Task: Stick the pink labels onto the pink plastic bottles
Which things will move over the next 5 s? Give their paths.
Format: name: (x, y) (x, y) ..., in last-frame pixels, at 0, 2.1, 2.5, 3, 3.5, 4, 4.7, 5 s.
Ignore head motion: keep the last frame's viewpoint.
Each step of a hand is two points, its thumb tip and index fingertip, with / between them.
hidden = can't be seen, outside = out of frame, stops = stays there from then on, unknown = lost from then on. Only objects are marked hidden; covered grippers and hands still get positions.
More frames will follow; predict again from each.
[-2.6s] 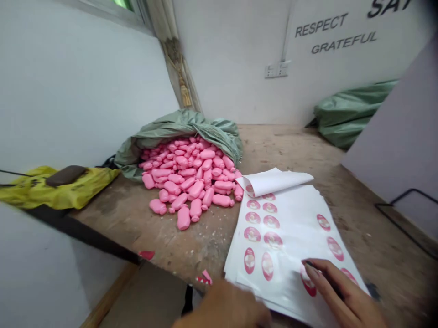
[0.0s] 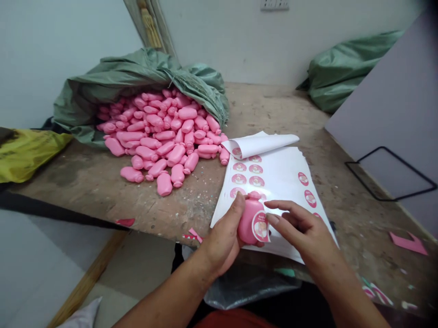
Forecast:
pink plastic bottle: (191, 163) (193, 161) (200, 168) (220, 193) (227, 201) (225, 199) (233, 197) (232, 195)
black tweezers: (291, 219) hidden (277, 220) (255, 214) (253, 214) (251, 215) (253, 214) (255, 215)
left hand: (241, 194)/(261, 197) (192, 162)/(192, 155) (201, 172)/(197, 156) (223, 186)/(214, 175) (228, 184)/(219, 178) (228, 181)/(228, 181) (236, 182)/(236, 181) (234, 181)/(234, 180)
right hand: (268, 214)/(265, 206) (268, 224)/(267, 220) (264, 215)/(262, 217) (250, 211)/(247, 211) stops

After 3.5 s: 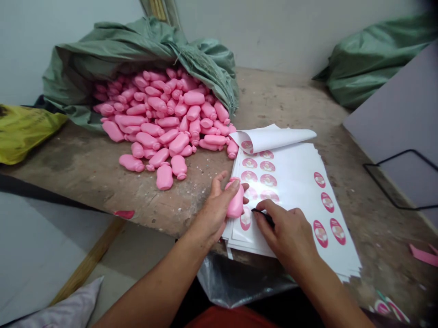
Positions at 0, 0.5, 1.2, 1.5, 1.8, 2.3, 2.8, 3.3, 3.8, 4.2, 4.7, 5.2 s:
pink plastic bottle: (234, 199) (231, 196) (239, 194) (237, 193) (238, 193) (237, 194) (236, 194) (243, 202) (274, 239) (271, 241) (270, 242) (273, 245)
black tweezers: (264, 216) (262, 216) (263, 215) (266, 216) (264, 216) (265, 217) (260, 216) (296, 220) hidden hidden hidden hidden
pink oval label: (246, 219) (246, 219) (246, 219) (246, 219) (246, 219) (246, 219) (245, 220) (265, 226) (271, 238) (268, 236) (266, 235) (271, 241)
left hand: (240, 182)/(228, 173) (240, 179)/(240, 178) (249, 179)/(248, 178) (246, 178)/(246, 178) (246, 178)/(245, 177) (246, 179)/(246, 177) (245, 177)/(246, 177) (255, 183)/(251, 176) (249, 200)/(263, 193) (248, 203)/(263, 195) (254, 207)/(262, 196) (278, 234)/(269, 199)
right hand: (259, 214)/(258, 214) (258, 213)/(257, 214) (257, 214)/(257, 213) (259, 214)/(258, 213) (257, 213)/(257, 214) (257, 215)/(258, 214) (250, 210)/(259, 215) (275, 216)/(271, 202) (276, 222)/(273, 213) (274, 222)/(270, 215) (272, 221)/(270, 216) (284, 220)/(278, 213)

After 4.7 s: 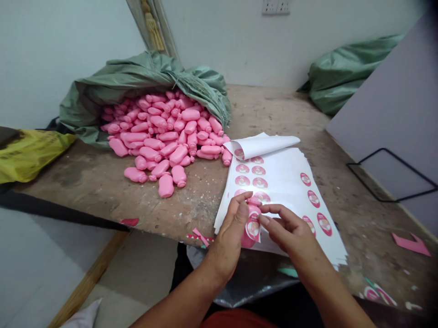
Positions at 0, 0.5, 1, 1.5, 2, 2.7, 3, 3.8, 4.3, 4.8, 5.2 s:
pink plastic bottle: (250, 223) (254, 227) (259, 233) (263, 294) hidden hidden hidden hidden hidden hidden hidden
pink plastic bottle: (179, 176) (179, 176) (179, 176) (179, 176) (179, 181) (257, 206) (264, 211) (275, 207) (269, 205) stops
black tweezers: hidden hidden hidden (292, 226) (308, 227) (330, 228) (318, 233) (308, 226) (308, 225) (308, 224) (303, 225)
pink oval label: (253, 225) (257, 229) (262, 234) hidden hidden hidden hidden hidden hidden hidden hidden
left hand: (243, 203)/(251, 195) (264, 224)/(258, 197) (272, 256)/(265, 199) (264, 303)/(289, 286) (185, 188)/(195, 182) (269, 201)/(262, 188) (283, 211)/(273, 197) (290, 202)/(282, 193) (280, 199)/(276, 193) (280, 199)/(276, 193) (273, 195)/(272, 191)
right hand: (259, 214)/(260, 212) (271, 214)/(267, 210) (271, 220)/(267, 217) (275, 228)/(274, 224) unknown

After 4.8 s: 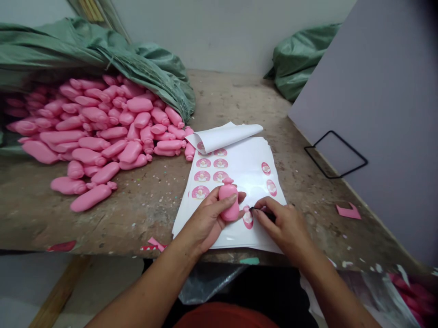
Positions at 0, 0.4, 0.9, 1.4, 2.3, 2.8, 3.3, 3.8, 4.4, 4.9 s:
pink plastic bottle: (229, 201) (227, 202) (231, 209) (236, 227) (237, 242) hidden hidden hidden hidden hidden
pink plastic bottle: (170, 145) (170, 145) (170, 145) (170, 145) (170, 145) (170, 145) (172, 146) (201, 167) (242, 211) (242, 210)
black tweezers: (266, 213) (262, 215) (280, 214) (273, 219) (280, 222) (281, 220) (282, 219) (283, 218) (276, 214) (278, 215)
pink oval label: (248, 218) (248, 218) (249, 226) (240, 232) (238, 244) hidden hidden hidden hidden hidden
left hand: (236, 195)/(234, 187) (229, 191)/(231, 186) (233, 192)/(238, 187) (224, 197)/(246, 196) (252, 259)/(249, 207) unknown
right hand: (256, 210)/(256, 210) (252, 210)/(259, 214) (258, 211)/(256, 204) (249, 214)/(251, 214) (259, 214)/(258, 217) (258, 224)/(258, 220) (254, 224)/(254, 219) (274, 215)/(271, 211) (265, 210)/(264, 210) (270, 212)/(267, 210)

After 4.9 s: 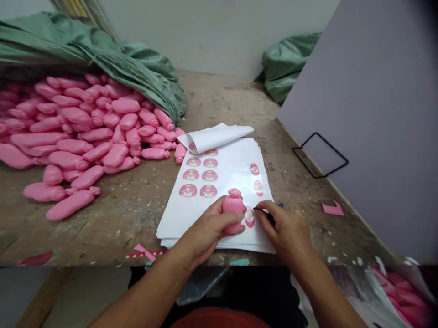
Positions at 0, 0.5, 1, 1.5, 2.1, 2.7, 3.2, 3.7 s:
pink plastic bottle: (233, 211) (227, 205) (222, 203) (235, 219) (235, 225) (232, 242) (211, 277) hidden
black tweezers: (267, 215) (269, 213) (278, 215) (272, 219) (271, 223) (273, 220) hidden hidden
pink oval label: (249, 217) (250, 217) (252, 218) (239, 236) (237, 241) (232, 264) hidden hidden
clear plastic bag: (202, 285) (202, 285) (202, 285) (202, 285) (202, 285) (202, 285) (202, 285) (190, 293)
left hand: (243, 215)/(244, 199) (234, 200)/(235, 192) (227, 195)/(229, 189) (222, 196)/(243, 196) (231, 207)/(247, 202) (242, 282)/(249, 237) (201, 291)/(206, 278) (189, 286)/(192, 275)
right hand: (259, 212)/(257, 211) (258, 208)/(257, 208) (259, 209)/(267, 220) (248, 215)/(246, 205) (246, 217)/(246, 213) (253, 215)/(253, 214) unknown

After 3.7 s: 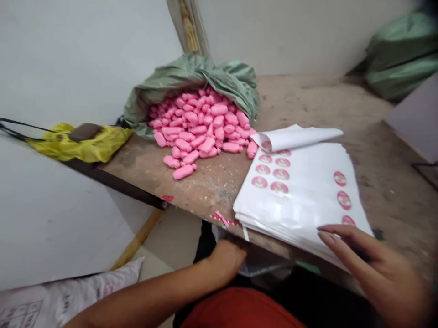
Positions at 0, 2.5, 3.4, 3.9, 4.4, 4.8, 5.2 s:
pink plastic bottle: (183, 171) (183, 171) (183, 171) (189, 168) (255, 191) (312, 215) (340, 244)
black tweezers: hidden hidden hidden hidden (410, 266) (414, 246) (381, 236)
clear plastic bag: (257, 262) (243, 266) (217, 234) (261, 268) stops
left hand: (246, 262)/(248, 255) (232, 280)/(237, 248) (239, 264)/(242, 261) (194, 174)/(195, 165) (266, 201)/(261, 180) (321, 225)/(327, 210) (332, 247)/(357, 242)

